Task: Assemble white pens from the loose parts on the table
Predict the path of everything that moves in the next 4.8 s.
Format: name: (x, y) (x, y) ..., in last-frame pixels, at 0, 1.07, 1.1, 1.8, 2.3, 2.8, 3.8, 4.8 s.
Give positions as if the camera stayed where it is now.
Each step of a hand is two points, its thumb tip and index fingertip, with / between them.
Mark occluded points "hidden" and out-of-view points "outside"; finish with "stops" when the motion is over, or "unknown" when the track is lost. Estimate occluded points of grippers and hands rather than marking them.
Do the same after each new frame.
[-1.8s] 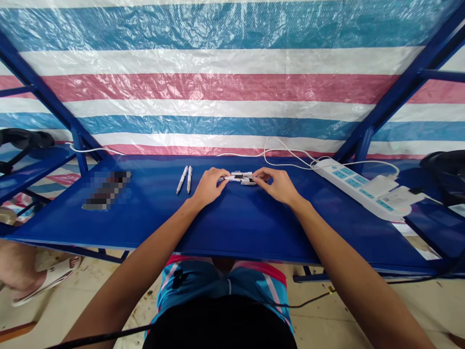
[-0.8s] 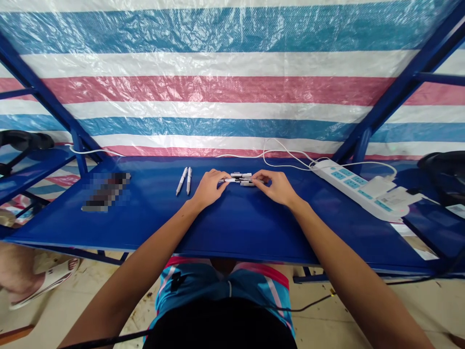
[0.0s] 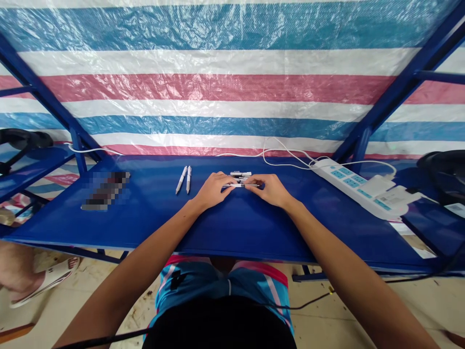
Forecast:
right hand: (245, 186)/(242, 188) (242, 188)/(242, 191) (242, 188)/(241, 191) (243, 187)/(241, 192) (243, 188)/(240, 189) (249, 186)/(251, 185) (246, 175)/(249, 187) (242, 175)/(246, 187)

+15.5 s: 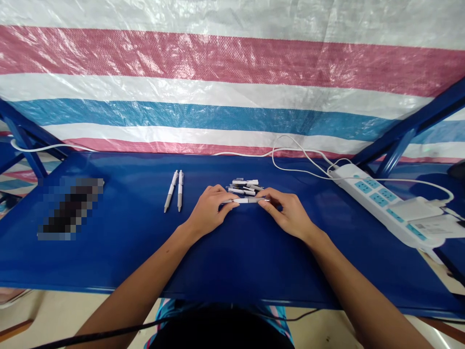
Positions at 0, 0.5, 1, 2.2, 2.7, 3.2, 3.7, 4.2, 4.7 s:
white pen barrel: (240, 201) (241, 202) (227, 194) (176, 181) (176, 182) (176, 180) (181, 181) stops
grey pen grip section with tip: (254, 200) (255, 202) (252, 197) (206, 206) (207, 208) (207, 208) (209, 212) stops
left hand: (237, 201)/(240, 201) (239, 202)/(240, 200) (237, 195)/(234, 192) (166, 158)/(174, 194) (169, 166)/(173, 194) (168, 163)/(174, 194) (176, 162)/(177, 194) (175, 164)/(179, 194) (178, 171)/(178, 194)
right hand: (256, 200)/(253, 203) (258, 199)/(256, 209) (258, 196)/(252, 205) (256, 199)/(251, 206) (255, 200)/(250, 208) (254, 201)/(250, 209) stops

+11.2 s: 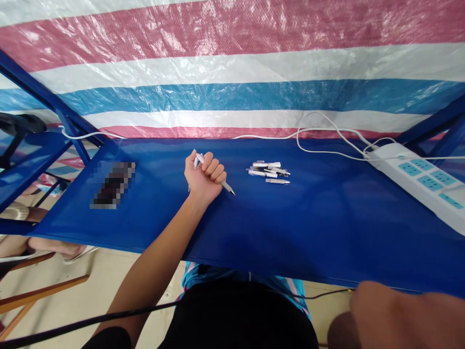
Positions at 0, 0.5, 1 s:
white pen barrel: (201, 160) (201, 159) (211, 156)
grey pen grip section with tip: (228, 188) (227, 188) (207, 179)
left hand: (194, 147)/(198, 171) (193, 144)/(199, 169) (216, 133)/(218, 144)

